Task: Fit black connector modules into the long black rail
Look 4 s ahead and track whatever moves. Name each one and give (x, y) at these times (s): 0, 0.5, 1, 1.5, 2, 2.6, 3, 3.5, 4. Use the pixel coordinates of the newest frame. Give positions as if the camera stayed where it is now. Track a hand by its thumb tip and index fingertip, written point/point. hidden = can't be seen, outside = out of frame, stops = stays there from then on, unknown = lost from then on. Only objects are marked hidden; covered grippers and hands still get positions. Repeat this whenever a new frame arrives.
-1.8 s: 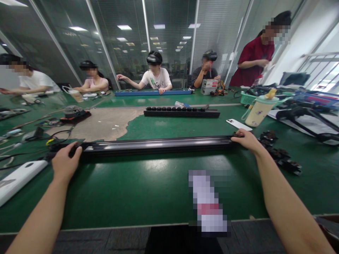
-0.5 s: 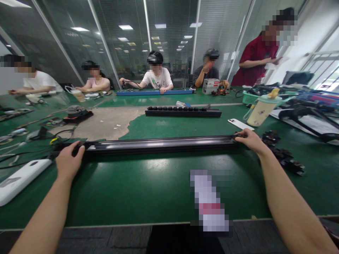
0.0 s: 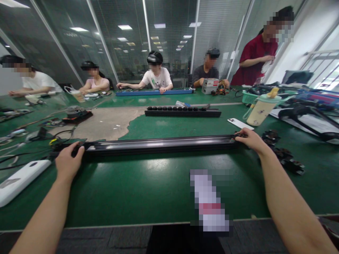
right hand: (235, 138)/(238, 136) (236, 138)/(240, 136) (238, 139)/(242, 137) (240, 140)/(243, 138) (240, 135)/(241, 135) (228, 135)/(232, 136) (229, 137)/(228, 136) stops

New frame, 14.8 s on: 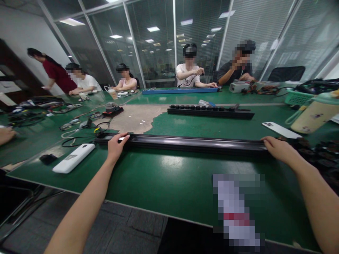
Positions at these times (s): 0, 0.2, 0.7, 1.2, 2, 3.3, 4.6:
black connector module: (122, 138) (122, 138) (124, 138) (124, 139) (127, 139) (128, 139) (133, 139)
left hand: (129, 136)/(128, 134) (129, 137)/(128, 134) (131, 137)/(129, 135) (131, 137)/(129, 135) (134, 138)/(133, 134) (136, 138)/(134, 134) (140, 139)/(139, 136)

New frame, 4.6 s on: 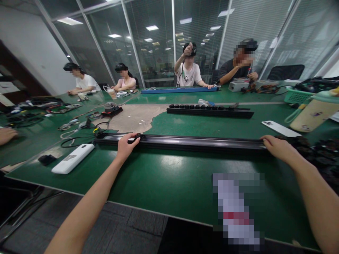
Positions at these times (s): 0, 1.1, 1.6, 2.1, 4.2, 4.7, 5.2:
black connector module: (132, 139) (134, 139) (135, 139) (137, 138) (142, 139) (146, 139) (148, 139)
left hand: (139, 139)/(138, 136) (141, 138)/(140, 136) (142, 138)/(140, 136) (144, 138)/(143, 136) (149, 138)/(147, 136) (152, 138)/(151, 136) (154, 139)/(153, 133)

